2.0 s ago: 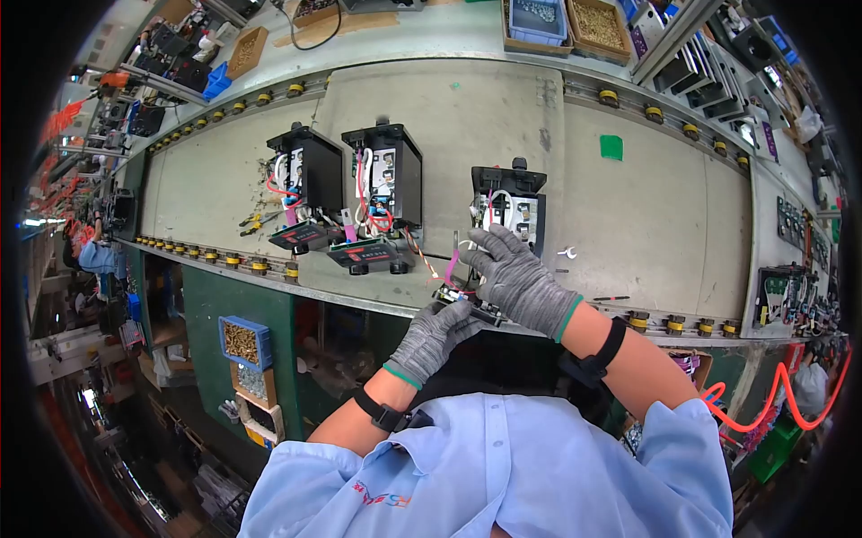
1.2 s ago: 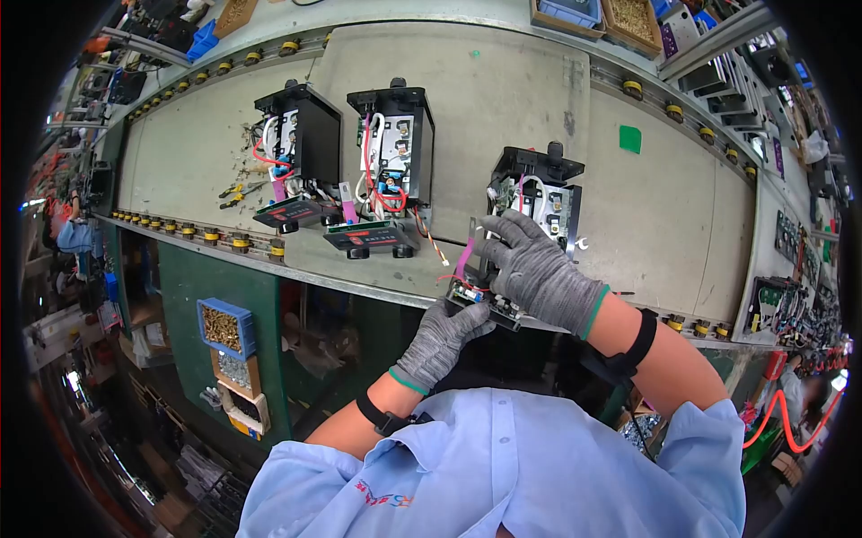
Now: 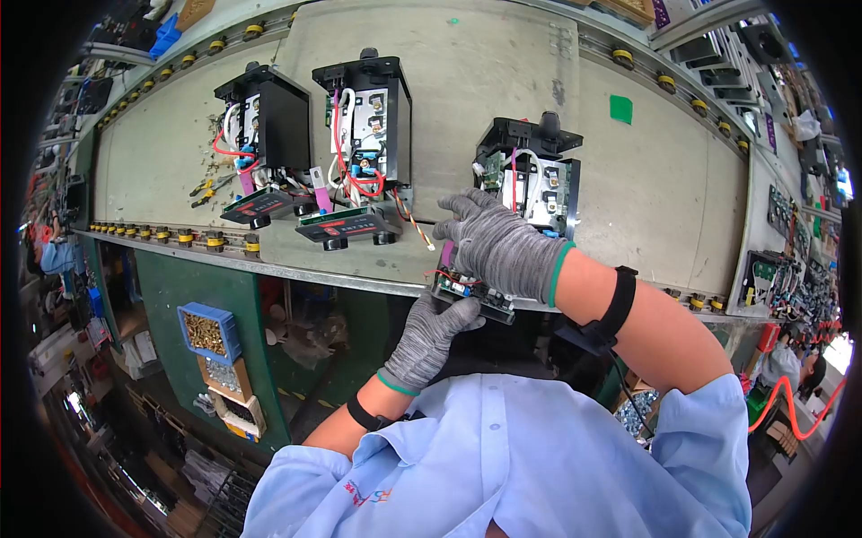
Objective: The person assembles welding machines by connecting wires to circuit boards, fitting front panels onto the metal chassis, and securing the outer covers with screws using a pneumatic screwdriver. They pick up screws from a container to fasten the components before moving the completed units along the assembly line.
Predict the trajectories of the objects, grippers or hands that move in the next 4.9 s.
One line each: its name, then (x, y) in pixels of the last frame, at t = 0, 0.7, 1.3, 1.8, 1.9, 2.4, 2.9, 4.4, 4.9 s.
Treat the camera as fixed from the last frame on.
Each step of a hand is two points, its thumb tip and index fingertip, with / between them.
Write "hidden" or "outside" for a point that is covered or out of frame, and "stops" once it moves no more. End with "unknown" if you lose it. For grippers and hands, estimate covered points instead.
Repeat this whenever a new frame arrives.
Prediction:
black open welding machine with wired front panel: (523, 198) (524, 196) (525, 197) (522, 202) (523, 204) (523, 202) (526, 204) (523, 200) (535, 166)
left hand: (474, 300)/(469, 279) (472, 301)/(469, 280) (475, 298)/(467, 277) (480, 290)/(472, 283) (478, 288)/(469, 281) (477, 290)/(468, 284) (480, 287)/(474, 285) (458, 269)/(451, 261) (482, 249)/(483, 242)
right hand: (464, 263)/(443, 229) (468, 265)/(450, 240) (465, 265)/(449, 245) (596, 248)/(599, 234) (591, 274)/(592, 267) (542, 304)/(535, 313) (533, 284)/(523, 291) (568, 215)/(579, 205) (582, 153)/(591, 155)

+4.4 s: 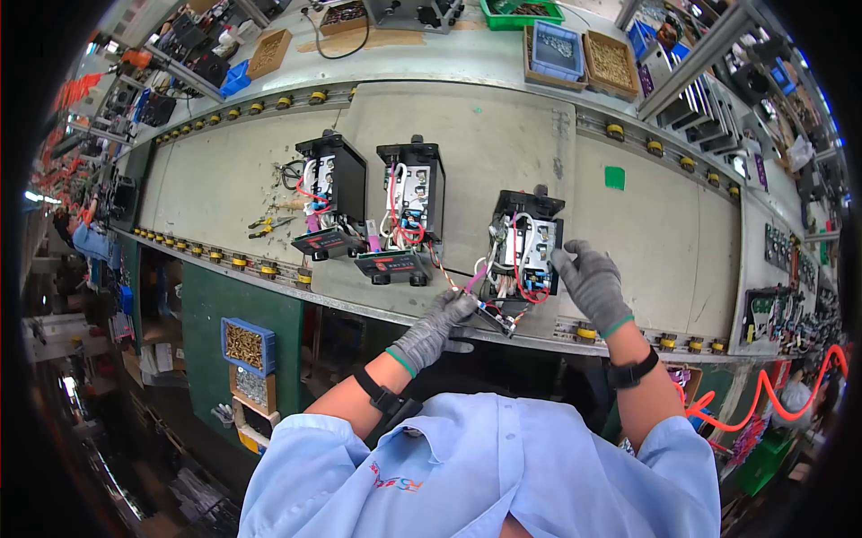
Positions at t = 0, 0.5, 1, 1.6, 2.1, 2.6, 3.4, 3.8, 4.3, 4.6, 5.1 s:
black open welding machine with wired front panel: (523, 250) (533, 226) (548, 212) stops
black open welding machine with wired front panel: (408, 204) (408, 204) (408, 204) (408, 204) (408, 204) (408, 204) (410, 201) (413, 202) (421, 200) (423, 206) (426, 211)
left hand: (472, 297)/(469, 298) (491, 283)/(493, 282) (443, 322)/(441, 319) (434, 305)/(442, 306) (431, 317)/(427, 330) (416, 293)/(404, 296) (406, 260)/(397, 271) (357, 253)/(368, 270) (379, 264)/(380, 258) (372, 273)/(377, 258) (372, 279)/(380, 263)
right hand: (552, 257)/(565, 253) (567, 214)/(576, 216) (519, 270)/(519, 253) (428, 276)/(435, 288) (455, 276)/(462, 279) (433, 290)/(423, 281) (418, 275)/(414, 267) (418, 243)/(415, 234) (406, 241)/(403, 235) (383, 254)/(367, 238) (383, 266)/(371, 245)

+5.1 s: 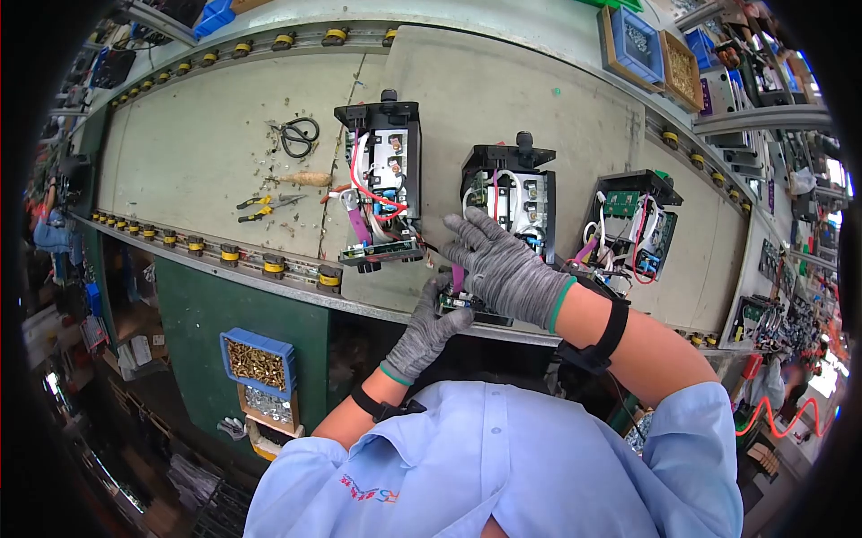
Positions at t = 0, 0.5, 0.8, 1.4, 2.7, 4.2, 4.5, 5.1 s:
black open welding machine with wired front panel: (508, 213) (508, 213) (508, 214) (506, 220) (512, 223) (507, 227) (508, 227) (531, 217)
left hand: (470, 314)/(457, 279) (469, 315)/(455, 282) (469, 315)/(450, 277) (478, 308)/(464, 282) (476, 310)/(460, 280) (493, 333)/(470, 281) (478, 323)/(469, 278) (501, 307)/(509, 259)
right hand: (479, 294)/(455, 262) (470, 291)/(450, 267) (467, 290)/(444, 264) (523, 291)/(512, 273) (521, 295)/(519, 299) (522, 276)/(522, 261) (521, 275)/(525, 266) (545, 275)/(543, 272)

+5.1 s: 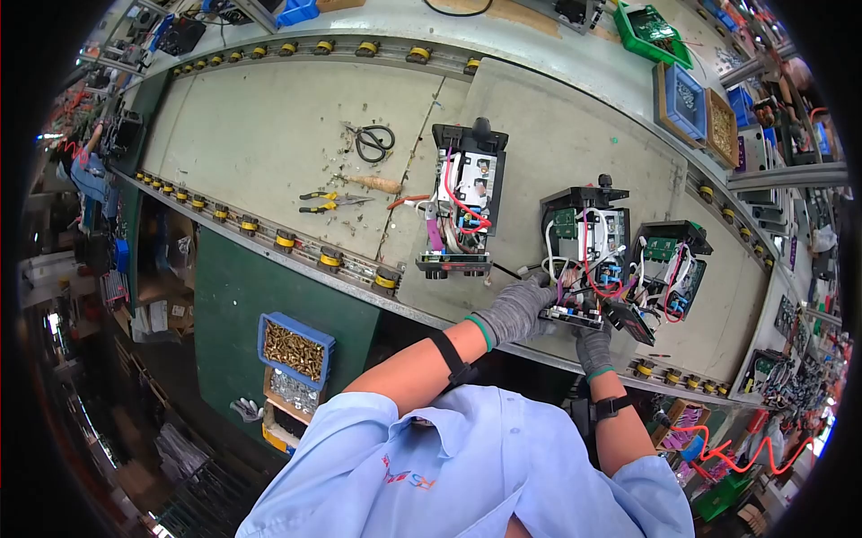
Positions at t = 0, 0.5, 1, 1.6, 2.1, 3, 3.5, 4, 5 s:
left hand: (548, 329)/(561, 286) (491, 325)/(482, 317) (470, 333)/(465, 315) (505, 259)/(491, 256) (445, 267)/(432, 275) (435, 280)/(425, 259) stops
right hand: (585, 307)/(583, 304) (522, 311)/(510, 300) (504, 277)/(503, 265) (506, 265)/(493, 252) (515, 241)/(511, 229) (436, 271)/(421, 244) (444, 262)/(437, 252) (440, 262)/(434, 255) (435, 264)/(430, 254)

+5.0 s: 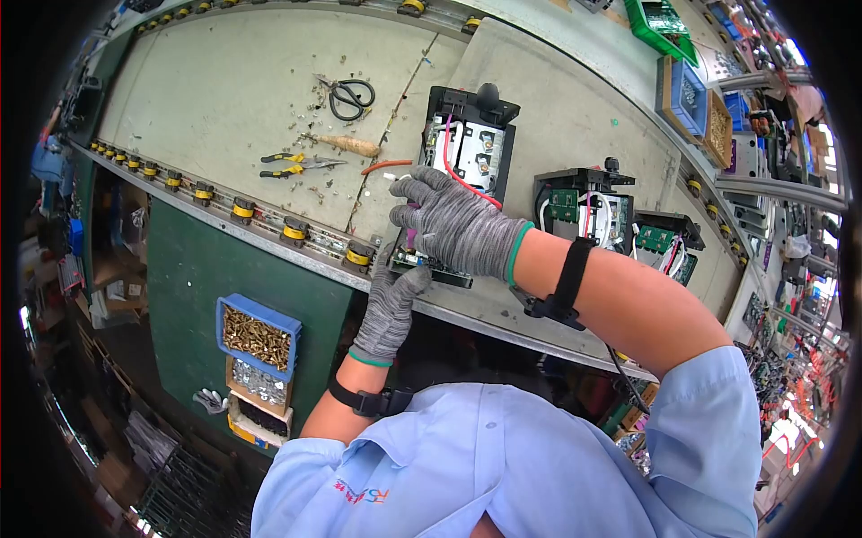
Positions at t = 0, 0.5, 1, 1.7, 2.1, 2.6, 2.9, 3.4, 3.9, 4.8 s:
left hand: (422, 269)/(407, 242) (422, 271)/(408, 243) (422, 270)/(411, 241) (421, 256)/(423, 243) (425, 260)/(427, 245) (422, 261)/(420, 239) (423, 261)/(420, 239) (420, 259)/(418, 244) (424, 263)/(407, 238) (425, 256)/(420, 240)
right hand: (426, 244)/(418, 232) (422, 242)/(409, 225) (418, 246)/(402, 230) (470, 275)/(472, 263) (478, 264)/(475, 275) (470, 244)/(471, 260) (473, 247)/(468, 267) (474, 254)/(471, 262) (474, 251)/(470, 262) (470, 290)/(478, 270)

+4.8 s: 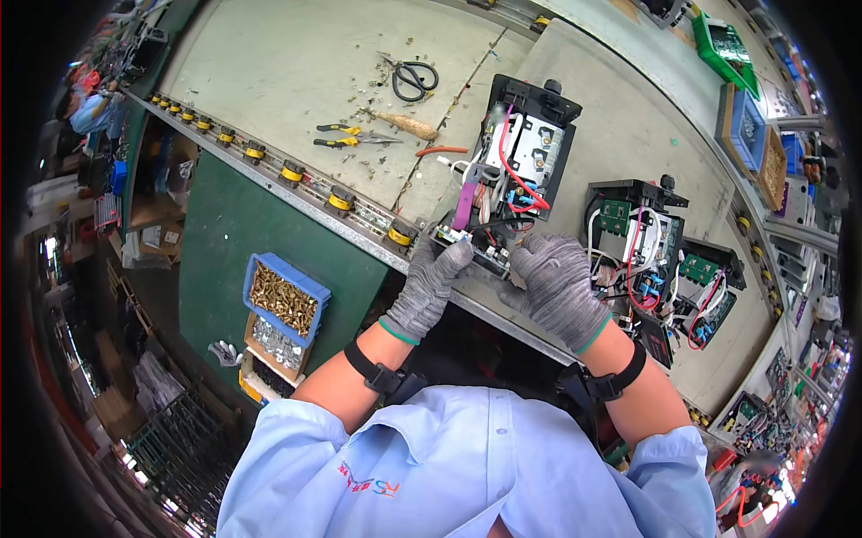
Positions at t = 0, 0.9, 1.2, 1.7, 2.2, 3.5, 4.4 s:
black open welding machine with wired front panel: (519, 164) (490, 146) (500, 158) (529, 182) (547, 178) (508, 280) (513, 245)
left hand: (467, 243)/(464, 228) (458, 240)/(446, 213) (469, 237)/(461, 208) (481, 243)/(464, 210) (494, 254)/(488, 224) (469, 306)/(475, 276) (479, 239)/(481, 212)
right hand: (506, 286)/(518, 267) (515, 350)/(520, 312) (507, 355)/(522, 315) (529, 317)/(539, 303) (551, 211)/(547, 192) (584, 301)/(581, 279) (589, 291)/(584, 265)

